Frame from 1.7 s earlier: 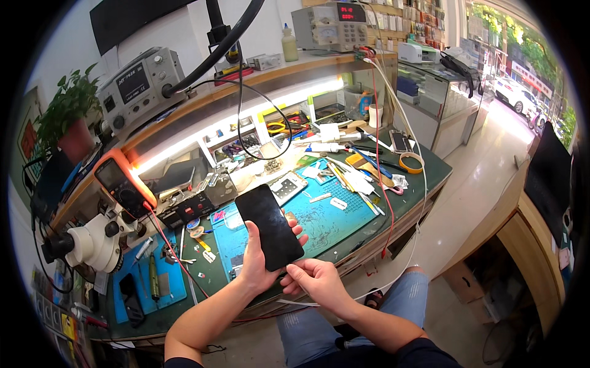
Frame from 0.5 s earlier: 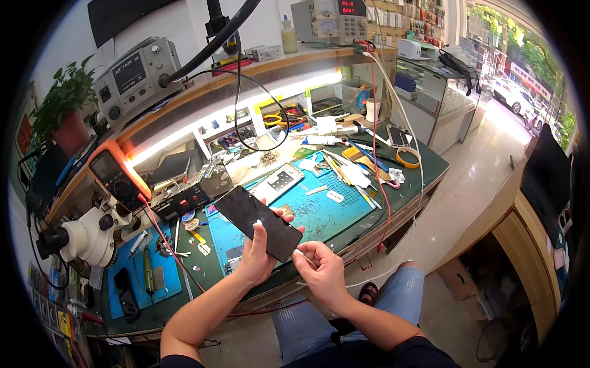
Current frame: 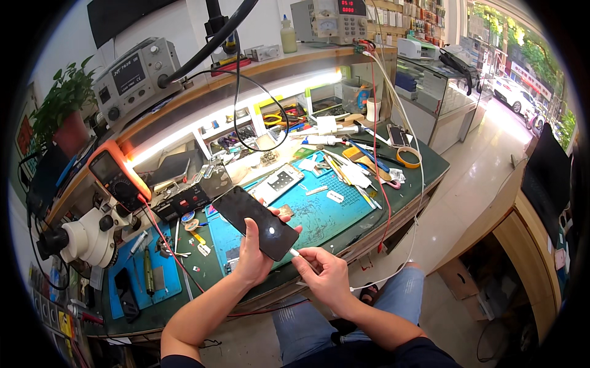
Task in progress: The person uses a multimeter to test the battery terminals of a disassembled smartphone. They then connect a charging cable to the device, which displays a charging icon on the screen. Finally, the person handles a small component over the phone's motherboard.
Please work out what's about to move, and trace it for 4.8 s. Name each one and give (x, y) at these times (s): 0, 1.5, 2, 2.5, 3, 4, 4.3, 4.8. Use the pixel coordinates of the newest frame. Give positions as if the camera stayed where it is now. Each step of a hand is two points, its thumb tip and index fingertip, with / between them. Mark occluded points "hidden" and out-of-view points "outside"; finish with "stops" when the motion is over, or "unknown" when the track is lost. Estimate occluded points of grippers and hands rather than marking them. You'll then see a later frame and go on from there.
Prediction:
black smartphone with open back: (256, 224) (278, 227) (278, 224) (280, 226) (291, 226) (243, 228) (251, 229) (256, 230)
white multi-head charging cable: (358, 288) (334, 309) (334, 308) (336, 309) (349, 296) (337, 288) (340, 293) (343, 285)
left hand: (243, 218)/(264, 199) (253, 213)/(294, 212) (253, 212)/(293, 214) (258, 215)/(288, 218) (276, 220)/(287, 213) (232, 217)/(251, 193) (235, 214)/(259, 201) (239, 213)/(266, 211)
right hand: (296, 259)/(298, 253) (305, 250)/(298, 249) (296, 220)/(291, 233) (298, 223)/(296, 227) (299, 225)/(297, 223) (279, 268)/(281, 258) (282, 265)/(279, 253) (279, 259)/(282, 249)

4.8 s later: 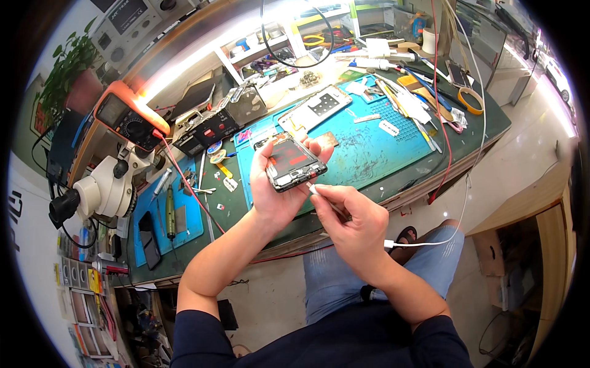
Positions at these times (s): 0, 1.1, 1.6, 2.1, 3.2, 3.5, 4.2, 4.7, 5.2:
black smartphone with open back: (290, 162) (263, 158) (264, 160) (291, 157) (302, 162) (301, 155) (329, 142) (332, 147) (303, 158)
white multi-head charging cable: (390, 244) (395, 243) (389, 242) (371, 255) (376, 261) (351, 258) (363, 249) (376, 259) (365, 264)
left hand: (270, 141)/(304, 139) (243, 149)/(268, 114) (258, 157)/(273, 122) (271, 139)/(303, 131) (276, 137)/(320, 140) (277, 137)/(317, 139) (299, 146)/(324, 141) (301, 149)/(324, 146) (290, 144)/(328, 144)
right hand: (316, 201)/(321, 189) (319, 199)/(324, 189) (319, 204)/(322, 195) (327, 181)/(331, 169) (340, 156)/(337, 155) (331, 170)/(328, 163) (351, 153)/(341, 147) (353, 152)/(344, 149) (349, 158)/(329, 155)

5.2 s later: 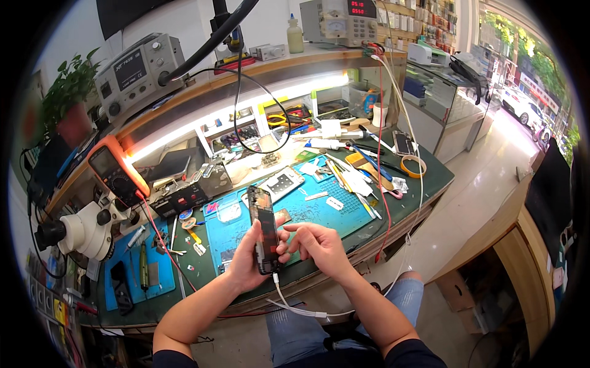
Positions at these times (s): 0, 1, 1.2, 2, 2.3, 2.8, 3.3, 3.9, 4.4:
black smartphone with open back: (264, 230) (268, 231) (267, 232) (288, 229) (290, 232) (277, 221) (284, 225) stops
white multi-head charging cable: (320, 315) (332, 313) (329, 317) (334, 317) (338, 322) (366, 294) (327, 311) (361, 303) (361, 304)
left hand: (254, 218)/(284, 218) (255, 220)/(287, 215) (249, 216)/(289, 217) (285, 240)/(286, 221) (284, 241)/(289, 229) (278, 233)/(278, 219) (289, 242)/(290, 225) stops
right hand: (300, 230)/(285, 228) (305, 221)/(293, 223) (306, 221)/(294, 223) (312, 217)/(297, 224) (313, 216)/(298, 223) (305, 267)/(298, 269) (311, 269)/(303, 270) (312, 269)/(305, 270) unknown

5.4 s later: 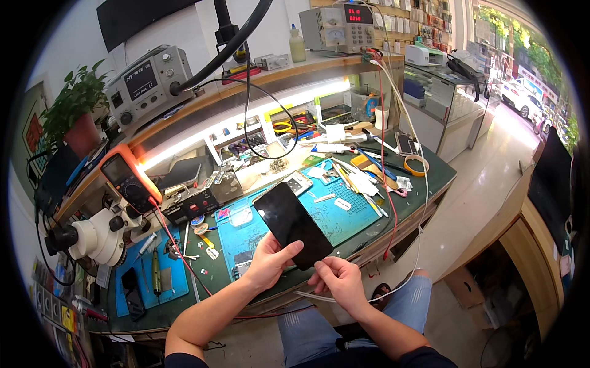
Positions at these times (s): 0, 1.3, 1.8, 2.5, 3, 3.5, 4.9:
black smartphone with open back: (293, 225) (263, 213) (256, 215) (281, 237) (285, 239) (296, 239) (290, 242)
white multi-head charging cable: (371, 301) (394, 131) (394, 131) (394, 131) (394, 131) hidden hidden
small precision screwdriver: hidden hidden hidden (337, 152) (332, 158) (306, 192) (303, 195)
left hand: (299, 243)/(298, 227) (244, 202)/(271, 196) (241, 207)/(266, 203) (283, 238)/(297, 235) (304, 252)/(314, 249) (304, 257)/(296, 226) (242, 216)/(238, 204)
right hand: (318, 264)/(313, 268) (443, 223)/(449, 205) (300, 229)/(295, 213) (332, 153)/(341, 150) (323, 154)/(326, 150) (306, 187)/(296, 173) (303, 194)/(290, 180)

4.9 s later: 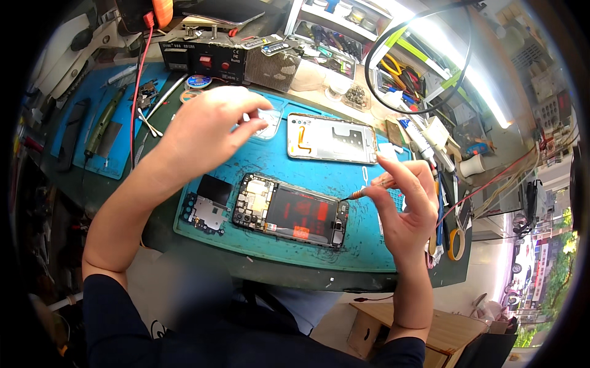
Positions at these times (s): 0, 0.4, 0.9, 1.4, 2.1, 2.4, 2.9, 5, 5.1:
small precision screwdriver: (371, 190) (373, 191) (371, 190) (365, 176) (365, 170) (367, 180) (371, 171) (380, 181) (380, 181)
left hand: (261, 127)/(270, 105) (355, 195)/(379, 161) (350, 199)/(366, 186) (355, 196)/(360, 191) (356, 194)/(351, 175) (355, 188)/(363, 181) (359, 199)/(360, 173) (315, 143)/(330, 137) (316, 144)/(330, 138)
right hand: (369, 183)/(378, 154) (370, 183)/(375, 153) (370, 182)/(376, 151) (369, 176)/(370, 144) (368, 175)/(372, 139) (370, 179)/(373, 141) (372, 174)/(376, 136) (383, 175)/(397, 132) (381, 176)/(395, 132)

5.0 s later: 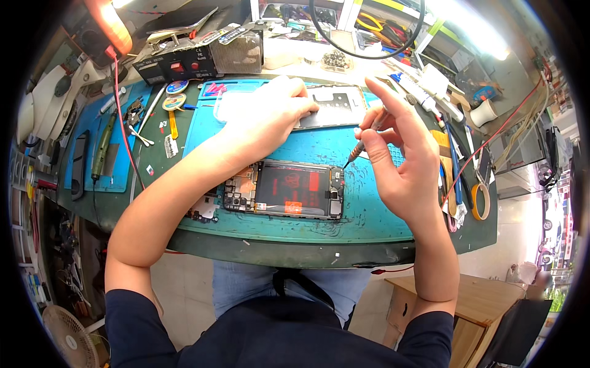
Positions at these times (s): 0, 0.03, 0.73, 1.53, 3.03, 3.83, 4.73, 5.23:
small precision screwdriver: (366, 138) (366, 138) (362, 149) (364, 140) (378, 130) (349, 158) stops
left hand: (299, 116)/(314, 107) (301, 117)/(315, 107) (352, 169)/(361, 154) (352, 162)/(358, 129) (326, 148)/(326, 137) (342, 179)/(351, 165) (340, 180)/(343, 169) (341, 177)/(346, 161)
right hand: (369, 131)/(370, 80) (367, 132)/(368, 81) (362, 143)/(358, 109) (369, 138)/(358, 94) (377, 128)/(381, 73) (350, 161)/(341, 126) (357, 157)/(346, 114) (357, 158)/(347, 115)

